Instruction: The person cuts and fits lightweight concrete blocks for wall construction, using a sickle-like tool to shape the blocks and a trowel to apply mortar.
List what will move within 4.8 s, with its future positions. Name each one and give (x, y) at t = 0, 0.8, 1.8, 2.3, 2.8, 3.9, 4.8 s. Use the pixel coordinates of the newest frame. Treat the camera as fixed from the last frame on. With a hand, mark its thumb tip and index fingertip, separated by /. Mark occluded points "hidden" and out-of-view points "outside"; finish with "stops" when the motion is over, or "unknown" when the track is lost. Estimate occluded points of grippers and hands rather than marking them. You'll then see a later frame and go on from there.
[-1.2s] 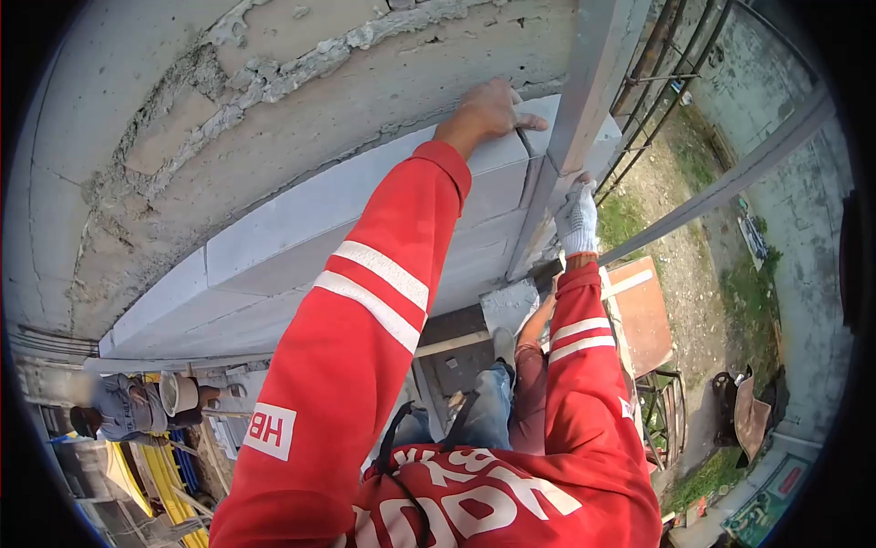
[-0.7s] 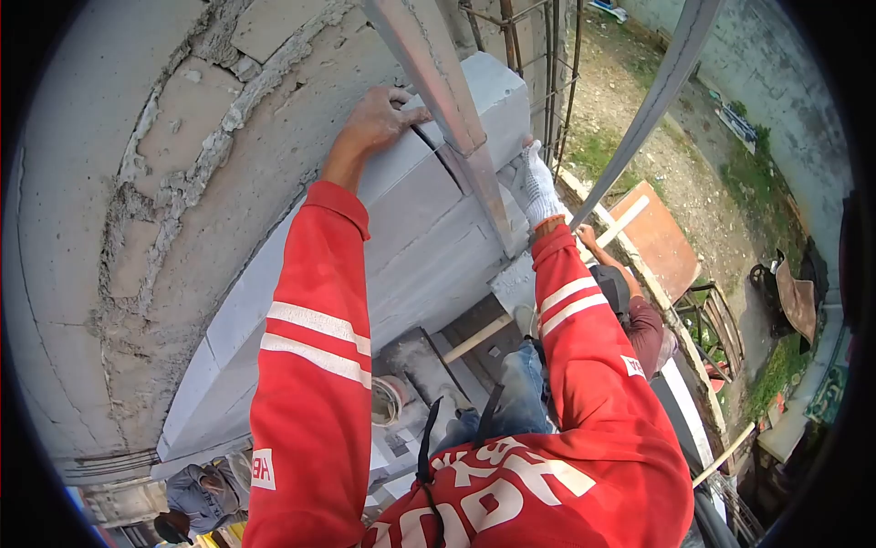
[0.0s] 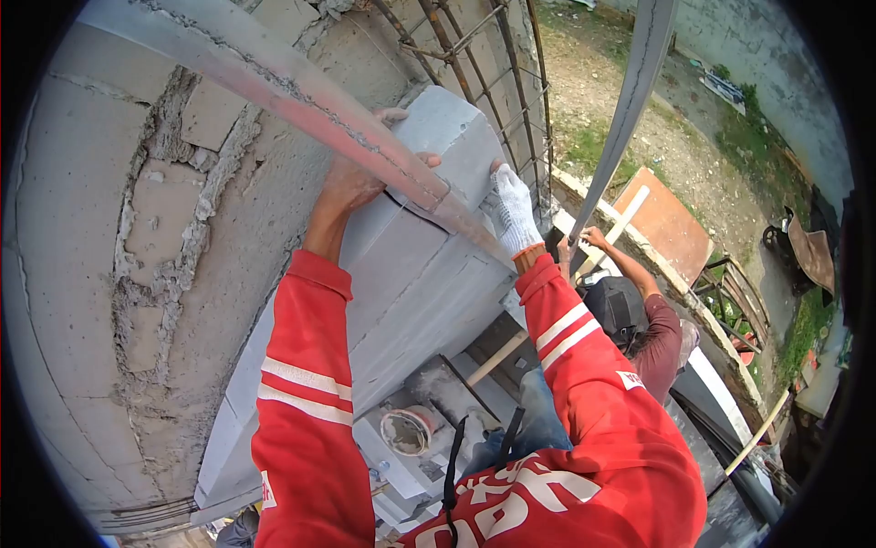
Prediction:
left hand: (443, 169)/(402, 121) (435, 165)/(401, 116) (443, 169)/(398, 114) (436, 160)/(402, 114) (421, 143)/(381, 100) (414, 162)/(396, 131) (427, 167)/(396, 132)
right hand: (499, 163)/(487, 165) (517, 211)/(520, 197) (513, 176)/(497, 181) (484, 172)/(481, 173) (480, 168)/(478, 175) (493, 172)/(485, 181) (493, 166)/(484, 174)

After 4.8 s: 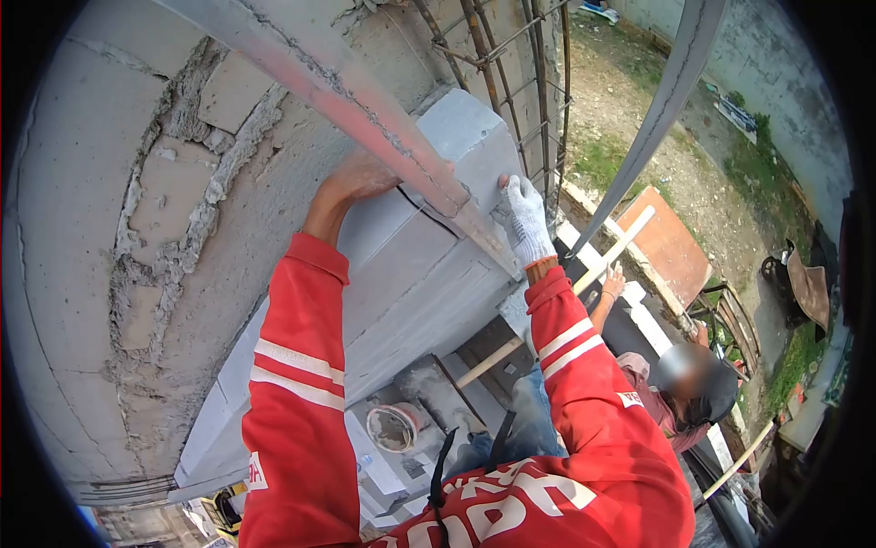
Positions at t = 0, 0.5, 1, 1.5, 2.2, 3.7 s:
small cut light-grey concrete block: (463, 155) (452, 137) (441, 129) (429, 102) (190, 200) (192, 353)
left hand: (448, 171)/(418, 132) (448, 156)/(400, 103) (433, 136)/(384, 86) (399, 110)/(356, 59) (148, 213)/(128, 146) (189, 375)/(145, 323)
right hand: (509, 175)/(499, 182) (504, 168)/(489, 176) (511, 146)/(484, 156) (478, 149)/(475, 165) (580, 247)/(560, 244) (470, 405)/(485, 385)

